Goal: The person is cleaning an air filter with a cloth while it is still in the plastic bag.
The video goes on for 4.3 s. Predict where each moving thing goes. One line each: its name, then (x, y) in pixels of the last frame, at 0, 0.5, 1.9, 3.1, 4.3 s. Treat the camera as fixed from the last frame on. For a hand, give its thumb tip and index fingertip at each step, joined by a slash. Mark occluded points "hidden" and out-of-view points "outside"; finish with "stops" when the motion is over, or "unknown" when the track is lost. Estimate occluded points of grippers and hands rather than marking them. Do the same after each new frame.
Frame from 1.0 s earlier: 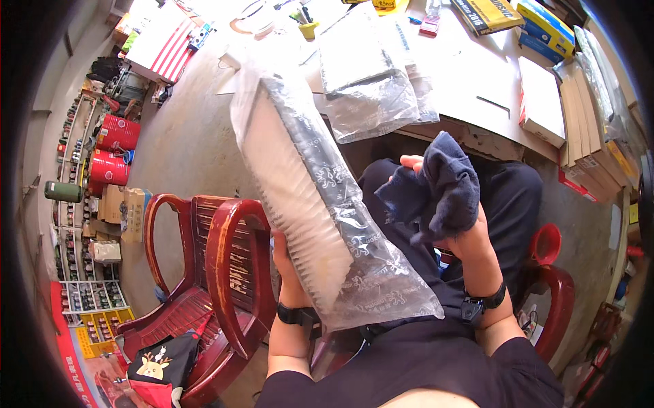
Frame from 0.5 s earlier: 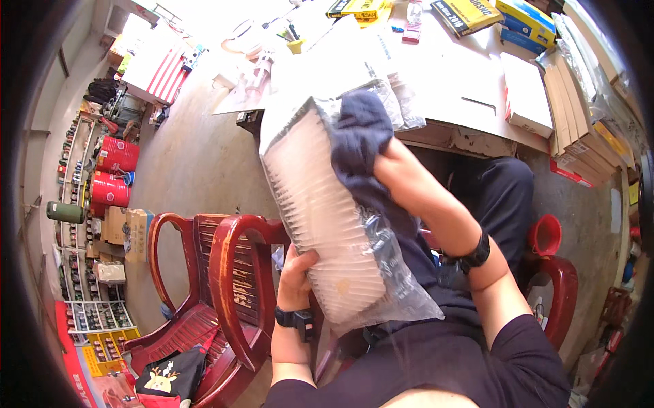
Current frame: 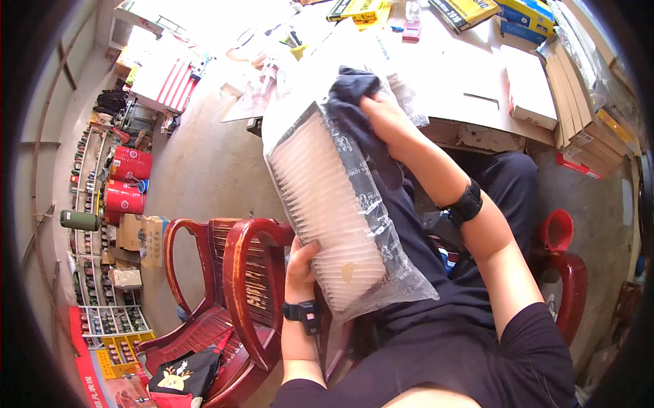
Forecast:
white pleated air filter in clear plastic bag: (331, 209) (326, 201) (351, 217) (289, 205) (312, 201)
dark blue cloth: (354, 107) (385, 168) (371, 92) (419, 186) (440, 188)
left hand: (317, 248)/(322, 221) (319, 251)/(319, 219) (340, 263)/(338, 232) (270, 227)/(290, 210) (293, 223)/(295, 211)
right hand: (351, 92)/(337, 99) (374, 161)/(355, 153) (373, 92)/(361, 88) (407, 177)/(390, 181) (454, 195)/(436, 178)

